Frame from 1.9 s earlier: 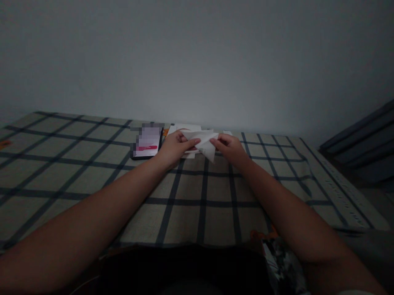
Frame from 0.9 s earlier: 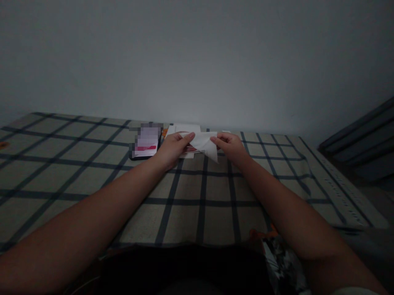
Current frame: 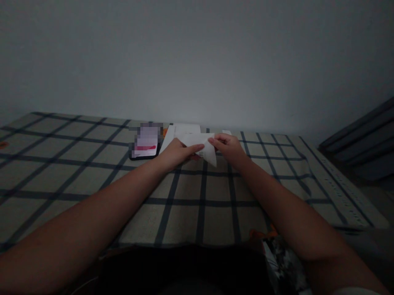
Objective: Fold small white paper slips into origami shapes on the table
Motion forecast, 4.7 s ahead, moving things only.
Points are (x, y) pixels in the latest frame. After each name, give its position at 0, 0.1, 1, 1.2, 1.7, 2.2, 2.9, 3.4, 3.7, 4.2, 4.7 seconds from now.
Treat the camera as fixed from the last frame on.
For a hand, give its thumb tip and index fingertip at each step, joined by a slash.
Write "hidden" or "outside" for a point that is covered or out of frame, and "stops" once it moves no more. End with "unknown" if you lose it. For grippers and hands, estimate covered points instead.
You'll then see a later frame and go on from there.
folded white paper triangle: (204, 144) (203, 144) (203, 140) (203, 140) (201, 137) (204, 135) (207, 132) (201, 140) (200, 139) (202, 141) (201, 144)
left hand: (204, 146)/(203, 142) (204, 146)/(203, 141) (203, 145)/(199, 152) (203, 145)/(199, 153) (203, 146)/(199, 151) (206, 148)/(200, 158) (209, 160)/(198, 158) (202, 139)/(197, 148) (201, 140)/(197, 147) (200, 139)/(200, 144) (196, 133)/(197, 138)
right hand: (209, 139)/(212, 147) (209, 140)/(212, 148) (213, 134)/(214, 142) (214, 134)/(214, 141) (215, 132)/(214, 143) (218, 130)/(217, 141) (221, 128)/(220, 138) (214, 134)/(214, 143) (218, 130)/(211, 135) (212, 136)/(211, 144) (210, 138)/(210, 147)

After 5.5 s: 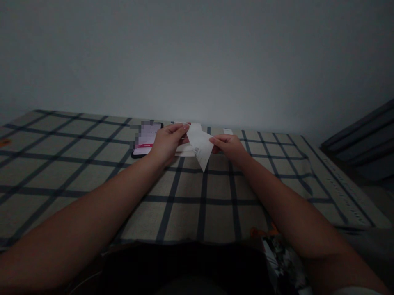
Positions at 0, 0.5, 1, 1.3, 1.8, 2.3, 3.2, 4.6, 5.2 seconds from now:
folded white paper triangle: (201, 144) (198, 145) (202, 141) (203, 139) (203, 147) (208, 144) (217, 135) (197, 137) (202, 149)
left hand: (191, 126)/(191, 126) (185, 123)/(185, 126) (203, 141)/(200, 146) (203, 142)/(200, 147) (202, 149)/(199, 153) (205, 149)/(200, 159) (203, 145)/(203, 147) (197, 137)/(193, 141) (201, 141)/(201, 148)
right hand: (210, 139)/(209, 146) (209, 140)/(209, 148) (212, 135)/(210, 142) (214, 134)/(213, 141) (208, 145)/(206, 148) (208, 144)/(208, 147) (215, 134)/(213, 137) (211, 138)/(212, 147) (208, 144)/(211, 150)

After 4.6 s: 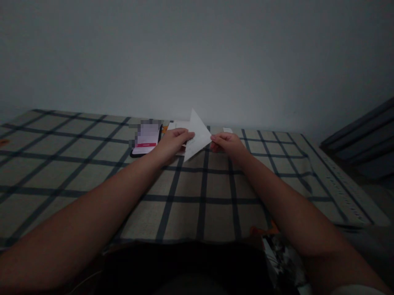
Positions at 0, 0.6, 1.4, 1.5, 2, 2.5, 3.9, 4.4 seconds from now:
folded white paper triangle: (197, 136) (201, 148) (193, 165) (193, 167) (191, 168) (190, 168) (193, 178) (190, 176)
left hand: (196, 136)/(193, 140) (201, 140)/(200, 147) (202, 150)/(200, 156) (202, 151)/(200, 158) (202, 154)/(199, 160) (201, 154)/(200, 160) (204, 154)/(199, 162) (204, 154)/(201, 159)
right hand: (210, 137)/(212, 145) (208, 142)/(211, 149) (205, 147)/(207, 150) (205, 147)/(207, 150) (205, 154)/(205, 155) (206, 153)/(203, 153) (207, 150)/(207, 153) (205, 154)/(205, 154)

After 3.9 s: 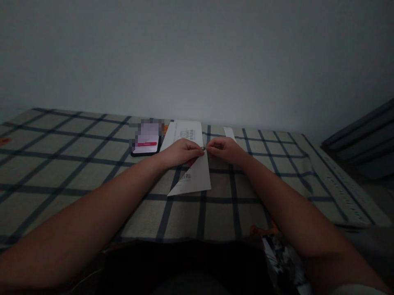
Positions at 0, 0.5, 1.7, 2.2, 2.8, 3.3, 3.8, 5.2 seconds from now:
folded white paper triangle: (194, 177) (190, 175) (189, 175) (189, 175) (192, 170) (191, 170) (197, 165) (210, 150)
left hand: (204, 154)/(199, 162) (204, 154)/(201, 159) (203, 155)/(201, 158) (204, 155)/(201, 159) (203, 152)/(201, 157) (202, 153)/(201, 158) (203, 150)/(201, 156) (187, 131)/(191, 135)
right hand: (207, 149)/(208, 153) (206, 154)/(206, 154) (207, 154)/(207, 155) (208, 154)/(206, 156) (209, 149)/(209, 151) (210, 149)/(209, 151) (209, 143)/(212, 152) (220, 131)/(224, 137)

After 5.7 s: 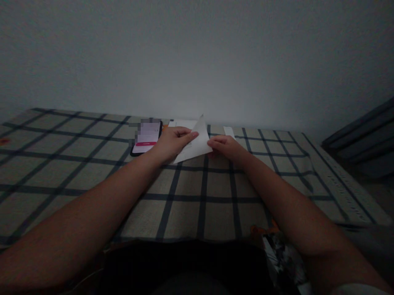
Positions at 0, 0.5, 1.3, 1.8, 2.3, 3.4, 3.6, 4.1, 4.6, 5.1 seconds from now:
folded white paper triangle: (198, 143) (198, 137) (197, 136) (201, 137) (206, 141) (198, 142) (198, 142) (200, 142) stops
left hand: (199, 135)/(196, 140) (200, 139)/(198, 142) (194, 139)/(193, 135) (197, 136)/(201, 137) (203, 145)/(204, 147) (198, 137)/(199, 140) (199, 137)/(198, 140) (200, 138)/(199, 140) (202, 139)/(201, 140) (201, 136)/(196, 138)
right hand: (207, 142)/(208, 149) (210, 136)/(212, 145) (212, 141)/(210, 132) (208, 145)/(208, 145) (210, 137)/(213, 140) (211, 136)/(209, 140) (211, 136)/(209, 140) (211, 136)/(210, 138) (213, 134)/(213, 139) (214, 134)/(214, 139)

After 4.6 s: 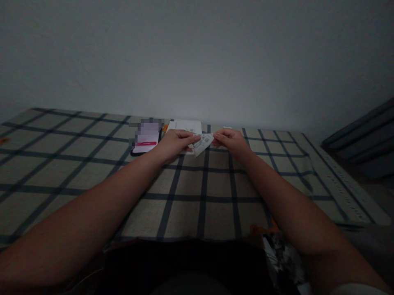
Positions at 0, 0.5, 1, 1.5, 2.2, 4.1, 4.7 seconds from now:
folded white paper triangle: (202, 142) (202, 141) (200, 141) (197, 144) (199, 144) (204, 153) (208, 144)
left hand: (202, 139)/(201, 140) (201, 136)/(197, 138) (200, 136)/(195, 138) (202, 138)/(199, 141) (201, 136)/(200, 141) (205, 150)/(197, 158) (205, 147)/(203, 154)
right hand: (214, 134)/(213, 139) (214, 134)/(214, 139) (213, 136)/(213, 140) (209, 139)/(209, 141) (210, 139)/(210, 144) (205, 148)/(207, 149) (210, 139)/(214, 143)

